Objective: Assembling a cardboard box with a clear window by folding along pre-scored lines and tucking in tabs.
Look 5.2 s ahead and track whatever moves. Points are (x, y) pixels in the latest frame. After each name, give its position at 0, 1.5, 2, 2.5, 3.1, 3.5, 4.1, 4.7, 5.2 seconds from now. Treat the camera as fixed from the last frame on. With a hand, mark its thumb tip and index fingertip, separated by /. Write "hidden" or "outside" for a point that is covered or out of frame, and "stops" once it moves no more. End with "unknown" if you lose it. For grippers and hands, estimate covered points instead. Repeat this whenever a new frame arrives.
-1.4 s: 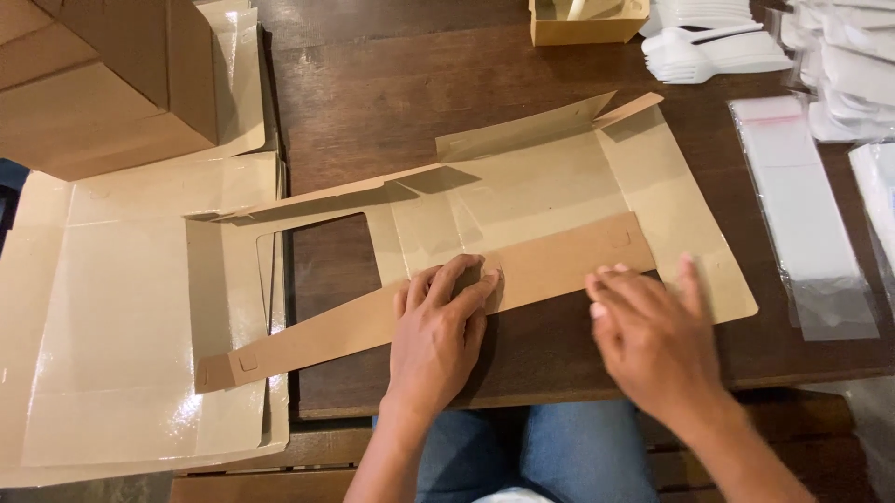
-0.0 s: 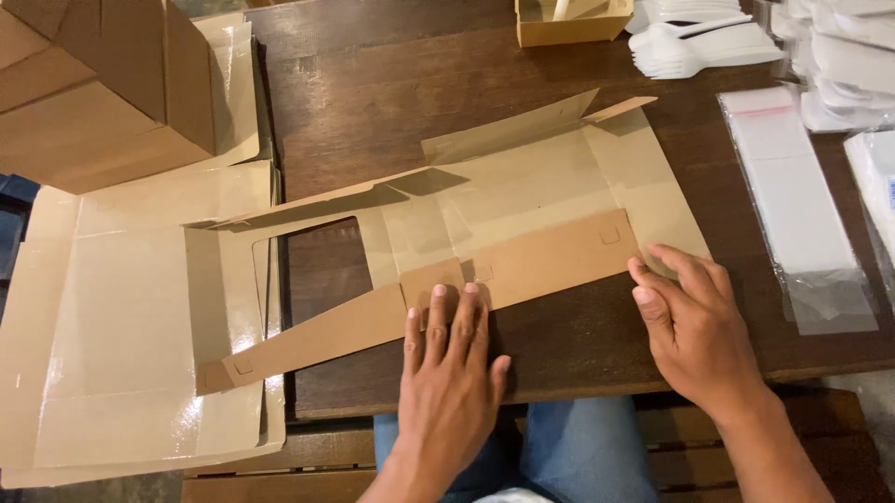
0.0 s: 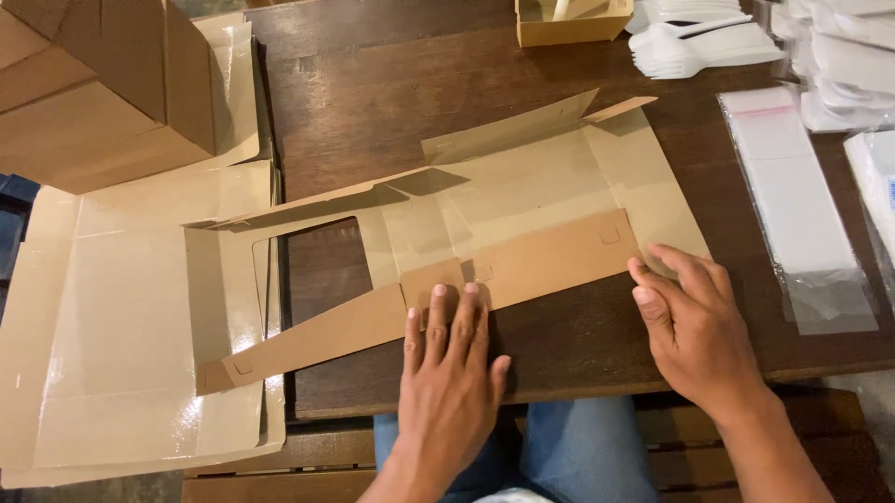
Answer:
left hand: (505, 356)/(484, 300) (482, 331)/(485, 294) (619, 309)/(616, 263) (556, 335)/(543, 281) (458, 333)/(472, 294) (451, 334)/(470, 294) (441, 333)/(470, 293) (495, 333)/(494, 290) (630, 312)/(643, 260)
right hand: (642, 295)/(633, 264) (637, 292)/(627, 267) (641, 294)/(631, 269) (647, 294)/(631, 268) (591, 305)/(586, 279) (454, 347)/(459, 329) (578, 306)/(567, 288) (651, 286)/(640, 264) (666, 285)/(654, 259)

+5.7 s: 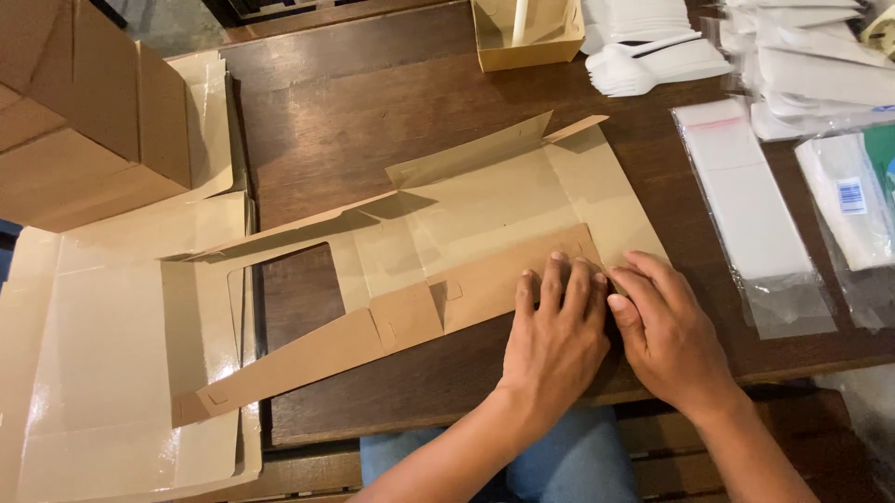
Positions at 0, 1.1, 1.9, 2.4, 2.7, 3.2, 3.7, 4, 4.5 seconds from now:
left hand: (593, 317)/(596, 272) (462, 347)/(460, 303) (453, 346)/(450, 304) (464, 345)/(453, 304) (493, 345)/(472, 300) (588, 317)/(586, 264) (565, 339)/(532, 275) (521, 365)/(487, 296) (457, 358)/(445, 311)
right hand: (619, 299)/(612, 268) (539, 328)/(538, 301) (528, 323)/(520, 300) (601, 307)/(595, 284) (599, 304)/(598, 278) (613, 306)/(601, 282) (613, 307)/(600, 280) (610, 309)/(600, 280) (603, 307)/(596, 280)

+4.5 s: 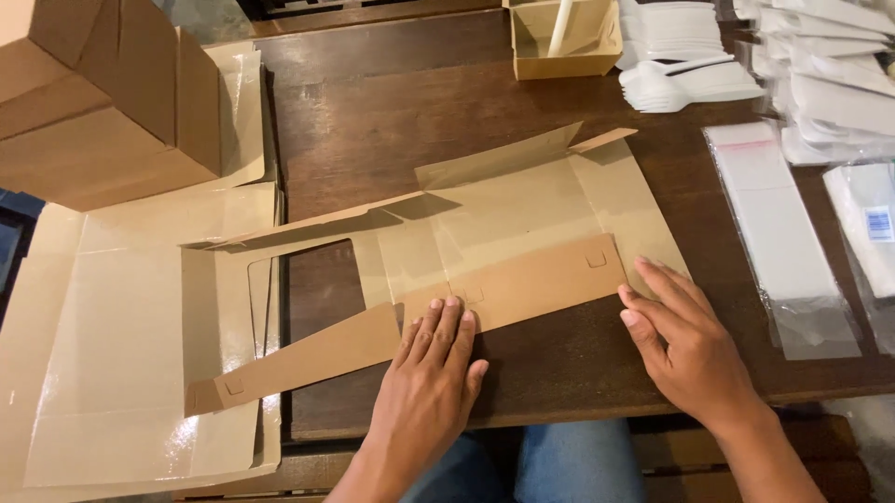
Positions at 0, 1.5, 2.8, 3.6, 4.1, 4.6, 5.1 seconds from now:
left hand: (482, 362)/(472, 314) (468, 327)/(459, 299) (466, 325)/(452, 279) (457, 322)/(453, 280) (444, 327)/(452, 286) stops
right hand: (631, 319)/(624, 291) (560, 305)/(574, 263) (487, 360)/(487, 314) (538, 338)/(545, 302) (468, 366)/(463, 329) (614, 318)/(610, 290) (502, 355)/(491, 317)

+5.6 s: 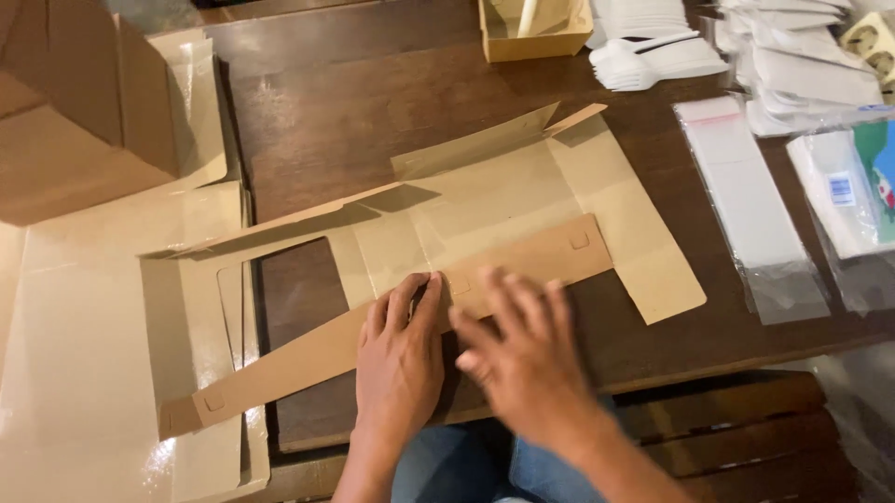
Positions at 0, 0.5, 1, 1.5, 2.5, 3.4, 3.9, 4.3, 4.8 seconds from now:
brown cardboard box blank with clear window: (415, 245) (415, 244) (416, 247) (415, 244) (422, 246) (386, 262) (348, 270) stops
left hand: (430, 319)/(438, 280) (427, 322)/(437, 280) (437, 319)/(436, 279) (441, 319)/(437, 281) (366, 343)/(308, 297) (3, 389)/outside (419, 354)/(410, 317) (544, 305)/(516, 291) (536, 307)/(545, 290)
right hand: (494, 329)/(492, 290) (545, 278)/(559, 237) (570, 306)/(575, 262) (453, 374)/(457, 320) (679, 302)/(680, 264) (655, 337)/(635, 303) (608, 348)/(599, 322) (589, 287)/(591, 253) (572, 280)/(572, 271)

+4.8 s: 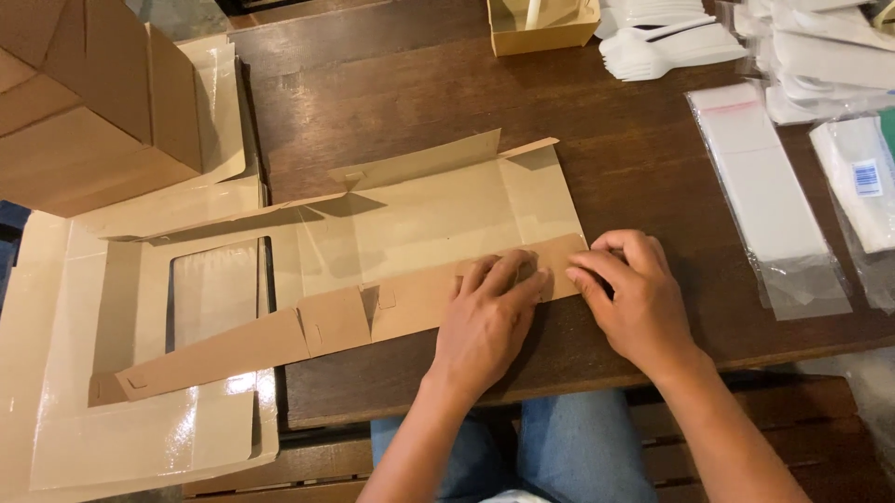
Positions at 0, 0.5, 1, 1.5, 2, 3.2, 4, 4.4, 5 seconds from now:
left hand: (535, 299)/(544, 282) (537, 284)/(542, 263) (526, 276)/(541, 261) (516, 280)/(539, 260) (516, 281)/(540, 261) (523, 283)/(540, 261) (515, 281)/(535, 258) (524, 284)/(540, 263) (523, 284)/(539, 260)
right hand: (573, 273)/(573, 264) (552, 325)/(544, 302) (574, 330)/(570, 298) (547, 331)/(546, 301) (588, 318)/(587, 289) (551, 333)/(555, 288) (557, 324)/(562, 275) (525, 345)/(535, 292) (519, 342)/(539, 289)

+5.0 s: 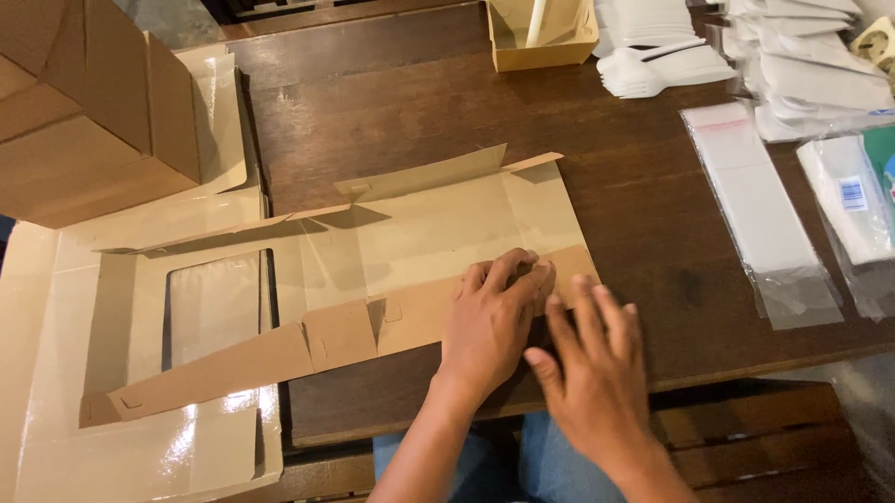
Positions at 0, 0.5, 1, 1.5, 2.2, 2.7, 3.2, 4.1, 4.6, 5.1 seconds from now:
left hand: (532, 295)/(548, 272) (549, 297)/(549, 276) (554, 304)/(550, 278) (536, 296)/(549, 277) (553, 302)/(549, 278) (537, 297)/(550, 277) (536, 297)/(548, 275) (562, 310)/(551, 269) (587, 304)/(559, 256) (608, 303)/(558, 262)
right hand: (529, 353)/(547, 300) (597, 339)/(596, 300) (599, 298)/(617, 267) (542, 310)/(575, 239) (598, 293)/(611, 227) (543, 305)/(580, 218) (553, 308)/(581, 219) (604, 281)/(601, 245) (608, 275)/(608, 239) (616, 270)/(614, 236)

